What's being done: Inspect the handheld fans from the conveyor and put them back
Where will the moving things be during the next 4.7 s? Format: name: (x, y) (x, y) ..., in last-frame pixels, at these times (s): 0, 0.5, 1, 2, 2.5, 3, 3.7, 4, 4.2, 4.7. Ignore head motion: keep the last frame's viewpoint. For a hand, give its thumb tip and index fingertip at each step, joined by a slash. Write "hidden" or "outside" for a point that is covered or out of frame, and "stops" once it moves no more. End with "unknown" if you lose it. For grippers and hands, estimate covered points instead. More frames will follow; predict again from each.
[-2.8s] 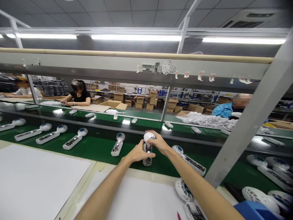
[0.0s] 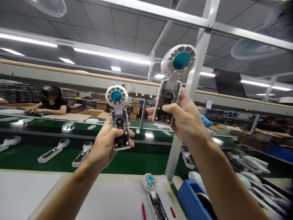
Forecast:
white handheld fan: (119, 118) (112, 116) (129, 123) (124, 125) (92, 130) (112, 132) (113, 144) (105, 148) stops
white handheld fan: (172, 87) (138, 126) (142, 126) (143, 125) (144, 133) (145, 139) (124, 152) stops
white handheld fan: (187, 158) (187, 158) (187, 158) (187, 158) (187, 158) (187, 158) (143, 156) (141, 154) (139, 156) (132, 130)
white handheld fan: (207, 155) (207, 155) (207, 155) (207, 155) (207, 155) (207, 155) (207, 155) (157, 154) (155, 156) (150, 124)
left hand: (126, 131)/(123, 121) (123, 132)/(118, 118) (130, 140)/(126, 123) (129, 137)/(125, 124) (103, 123)/(98, 126) (115, 131)/(111, 132) (109, 149)/(106, 144) (140, 159)/(136, 156) (141, 161)/(138, 160) (132, 133)/(132, 134)
right hand: (161, 106)/(165, 91) (138, 135)/(143, 118) (140, 138)/(144, 118) (142, 134)/(147, 119) unknown

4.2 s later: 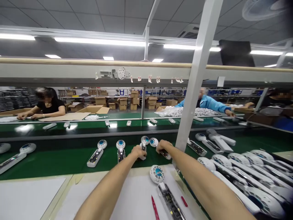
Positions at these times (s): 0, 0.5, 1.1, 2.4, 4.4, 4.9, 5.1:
white handheld fan: (144, 147) (136, 123) (127, 113) (104, 121) (81, 137) (89, 149) (80, 156)
white handheld fan: (160, 149) (156, 114) (144, 115) (125, 120) (117, 140) (107, 153) (107, 153)
white handheld fan: hidden hidden hidden hidden (148, 144) (148, 144) (144, 150)
left hand: (146, 152)/(143, 152) (132, 127)/(133, 128) (124, 131)/(121, 121) (124, 136)/(114, 116) (107, 127)/(103, 128) (102, 145)/(97, 141) (117, 143)/(114, 141)
right hand: (154, 143)/(157, 144) (147, 115)/(144, 115) (142, 127)/(144, 108) (139, 134)/(140, 111) (118, 135)/(120, 135) (132, 143)/(134, 141) (142, 149)/(144, 147)

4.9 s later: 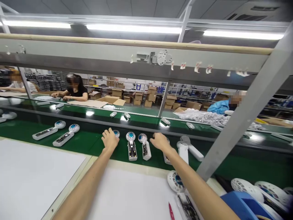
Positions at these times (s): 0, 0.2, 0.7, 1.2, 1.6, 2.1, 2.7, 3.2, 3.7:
white handheld fan: (114, 137) (107, 143) stops
white handheld fan: (145, 147) (145, 147) (146, 147) (172, 125) (183, 115) (163, 113) (156, 112) (155, 116) (151, 114)
white handheld fan: (167, 153) (164, 151) (164, 142) (188, 126) (189, 119) (179, 121) (179, 122) (183, 121) (184, 121)
left hand: (119, 134)/(114, 130) (134, 136)/(131, 133) (145, 144)/(141, 141) (154, 127)/(155, 124) (157, 132)/(148, 110) (156, 133)/(147, 109) (151, 134)/(144, 109) (154, 130)/(146, 110) (152, 129)/(148, 113)
right hand: (150, 140)/(152, 138) (159, 148)/(161, 146) (156, 137)/(154, 139) (177, 131)/(173, 120) (177, 132)/(175, 110) (168, 134)/(169, 110) (170, 141)/(167, 113) (170, 134)/(168, 113) (170, 135)/(168, 113)

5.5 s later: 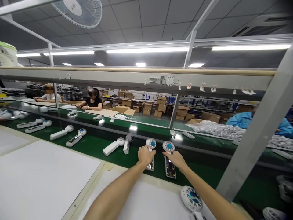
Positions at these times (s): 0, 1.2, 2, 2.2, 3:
white handheld fan: (150, 153) (126, 142) stops
white handheld fan: (169, 159) (121, 140) stops
white handheld fan: (114, 146) (83, 126) (163, 118) (173, 122) (173, 123)
white handheld fan: (127, 144) (108, 138) (191, 126) (184, 128) (184, 128)
left hand: (156, 150)/(151, 149) (88, 133)/(88, 125) (160, 135)/(150, 113) (164, 140)/(155, 116) (166, 139)/(155, 118)
right hand: (163, 151)/(166, 154) (106, 138)/(107, 140) (186, 138)/(181, 127) (182, 140)/(176, 127) (180, 140)/(181, 120)

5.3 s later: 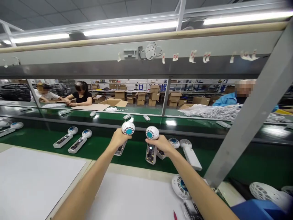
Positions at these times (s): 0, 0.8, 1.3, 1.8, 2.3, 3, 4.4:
white handheld fan: (152, 144) (136, 140) (42, 132) stops
white handheld fan: (168, 148) (168, 148) (168, 149) hidden hidden hidden (130, 106)
white handheld fan: (190, 154) (177, 152) (175, 145) (185, 121) (169, 121) (160, 123) (167, 121)
right hand: (146, 138)/(148, 139) (169, 147)/(173, 146) (165, 140)/(166, 142) (174, 125)/(172, 118) (167, 119)/(160, 119) (159, 132)/(156, 120) (166, 138)/(159, 116)

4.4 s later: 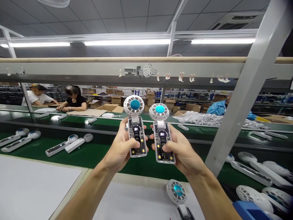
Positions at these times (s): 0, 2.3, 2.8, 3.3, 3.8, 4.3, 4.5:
white handheld fan: (136, 126) (119, 150) (100, 153) stops
white handheld fan: (162, 133) (151, 141) (134, 136) (145, 153) (136, 142) (152, 154) (155, 153)
left hand: (143, 142)/(134, 118) (124, 147)/(119, 141) (145, 132)/(133, 124) (166, 153)/(153, 137) (144, 143)/(142, 140) (151, 157)/(154, 154) (154, 158)/(156, 152)
right hand: (161, 146)/(155, 126) (141, 130)/(139, 131) unknown

